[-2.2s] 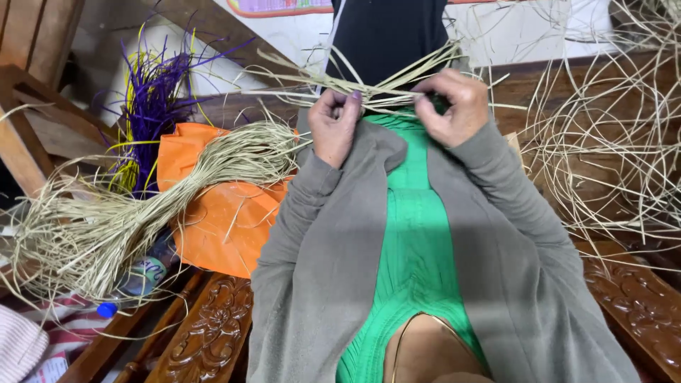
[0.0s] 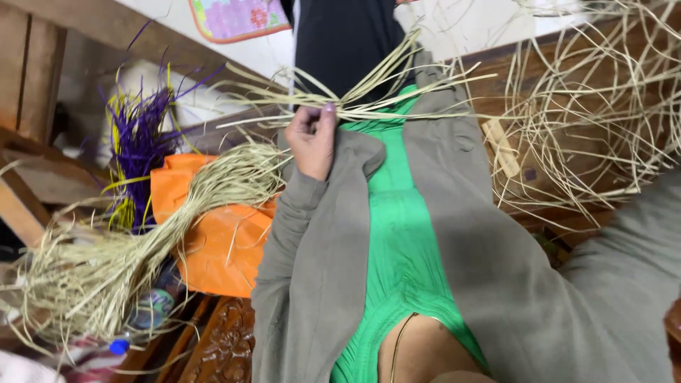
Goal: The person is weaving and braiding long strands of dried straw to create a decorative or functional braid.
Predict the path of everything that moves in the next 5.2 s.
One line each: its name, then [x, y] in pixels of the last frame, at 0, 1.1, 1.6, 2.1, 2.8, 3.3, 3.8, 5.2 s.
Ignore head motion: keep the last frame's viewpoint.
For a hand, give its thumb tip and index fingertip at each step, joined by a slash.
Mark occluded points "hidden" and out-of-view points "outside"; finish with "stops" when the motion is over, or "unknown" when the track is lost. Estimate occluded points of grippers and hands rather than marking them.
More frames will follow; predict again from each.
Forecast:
partly woven straw bundle: [338, 107] [345, 116] [350, 114] [360, 119] [359, 113] [353, 114] [351, 116] [339, 112]
left hand: [327, 106]/[327, 112] [337, 121]/[340, 121] [345, 116]/[344, 115] [356, 118]/[355, 120] [343, 110]/[345, 118] [339, 109]/[343, 118] [339, 110]/[340, 130] [331, 108]/[311, 135]
right hand: [626, 46]/[632, 34] [352, 122]/[360, 116] [354, 122]/[355, 123] [389, 138]/[367, 146] [377, 117]/[382, 102] [368, 124]/[379, 113] [362, 118]/[369, 116] [524, 79]/[524, 80]

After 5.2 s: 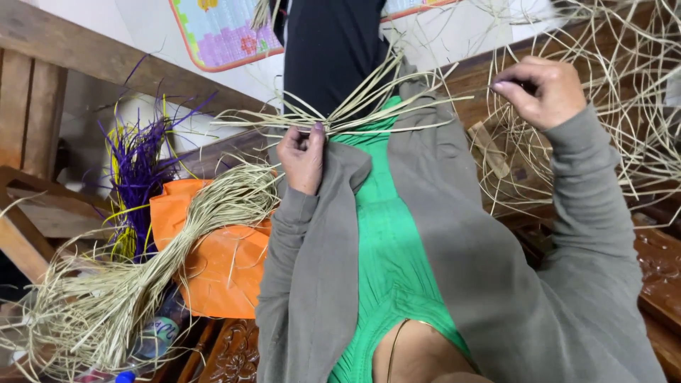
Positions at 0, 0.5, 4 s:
left hand: [317, 124]/[299, 151] [313, 128]/[315, 142] [337, 120]/[354, 93]
right hand: [497, 82]/[497, 83] [521, 66]/[528, 65] [462, 67]/[479, 73]

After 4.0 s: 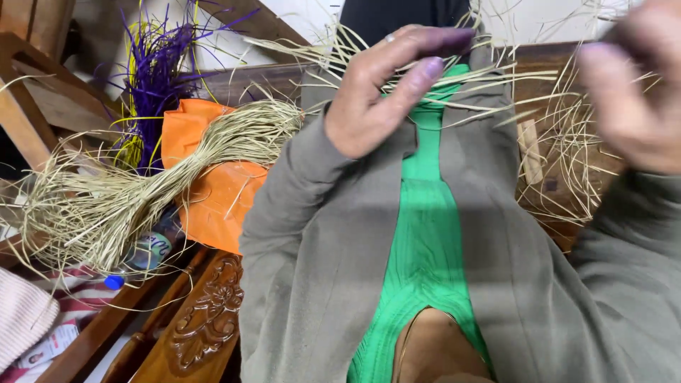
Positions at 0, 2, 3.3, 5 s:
single long straw strand: hidden outside [560, 83] outside
left hand: [436, 64]/[464, 35] [421, 42]/outside [486, 83]/[487, 86] outside
right hand: [589, 41]/[607, 53] outside [588, 149]/[574, 149] outside

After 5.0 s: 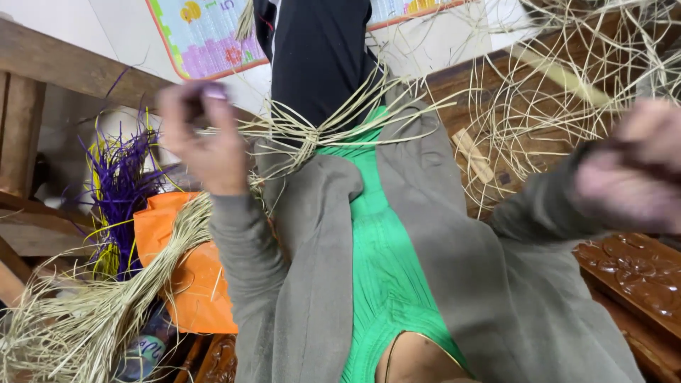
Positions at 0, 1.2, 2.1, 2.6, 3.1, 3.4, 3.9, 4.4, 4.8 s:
single long straw strand: [559, 74] [383, 107] [345, 120] [328, 126] [336, 125] [328, 115] [328, 116] hidden hidden
left hand: [216, 93]/[221, 92] [383, 98]/[383, 99] [415, 91]/[402, 55] [342, 126]/[385, 125] [233, 99]/[274, 100] [205, 98]/[242, 97] [128, 187]/[122, 177] [279, 151]/[276, 150] [290, 144]/[293, 141]
right hand: [671, 202]/[635, 172] [422, 171]/[438, 164] unknown

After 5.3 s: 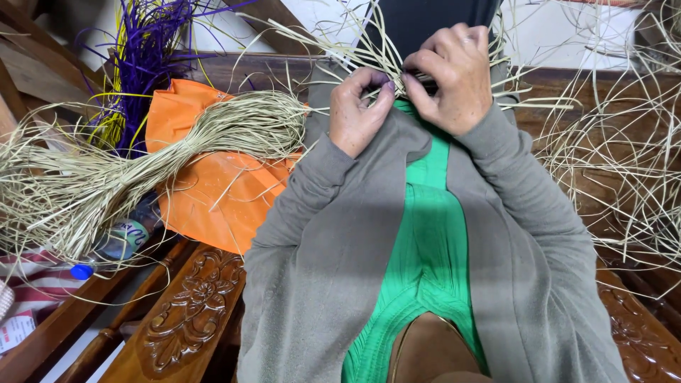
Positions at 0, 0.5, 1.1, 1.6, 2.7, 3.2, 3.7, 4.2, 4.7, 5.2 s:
single long straw strand: hidden hidden [443, 90] [475, 102] [416, 162] [417, 164] [413, 156] [414, 157] [408, 154] [402, 142]
left hand: [389, 84]/[389, 89] [391, 83]/[390, 90] [391, 84]/[390, 90] [393, 86]/[397, 87] [392, 85]/[392, 87] [391, 82]/[383, 91] [388, 68]/[384, 79] [385, 72]/[378, 84] [394, 77]/[385, 90] [401, 78]/[391, 91]
right hand: [403, 70]/[409, 68] [403, 97]/[412, 94] [411, 84]/[405, 69] [408, 83]/[403, 82] [402, 83]/[418, 80] [406, 76]/[409, 76] [400, 127]/[395, 102] outside [409, 95]/[426, 82] [402, 100]/[423, 101]

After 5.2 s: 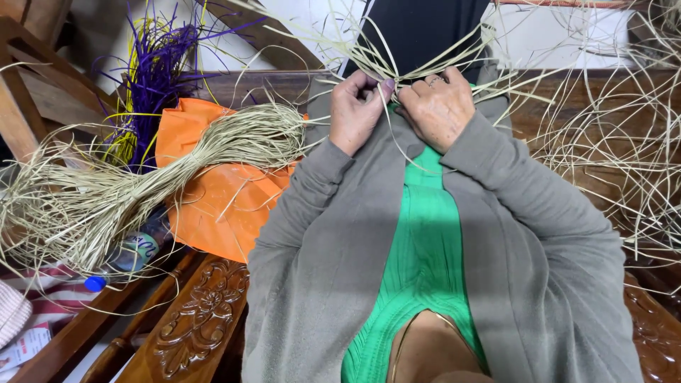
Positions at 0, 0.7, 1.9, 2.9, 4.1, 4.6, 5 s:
partly woven straw bundle: [394, 87] [391, 82] [391, 73] [394, 77] [410, 24] [395, 98] [406, 83]
left hand: [391, 81]/[382, 94] [219, 21]/outside [422, 262]/[415, 260] [461, 190]/[491, 189] [431, 162]/[420, 141] [372, 130]/[378, 115] [319, 72]/[293, 16]
right hand: [394, 103]/[414, 103] [410, 98]/[411, 94] [411, 93]/[412, 88] [399, 99]/[408, 91] [424, 57]/[436, 46] [406, 122]/[419, 122] [425, 100]/[446, 108]

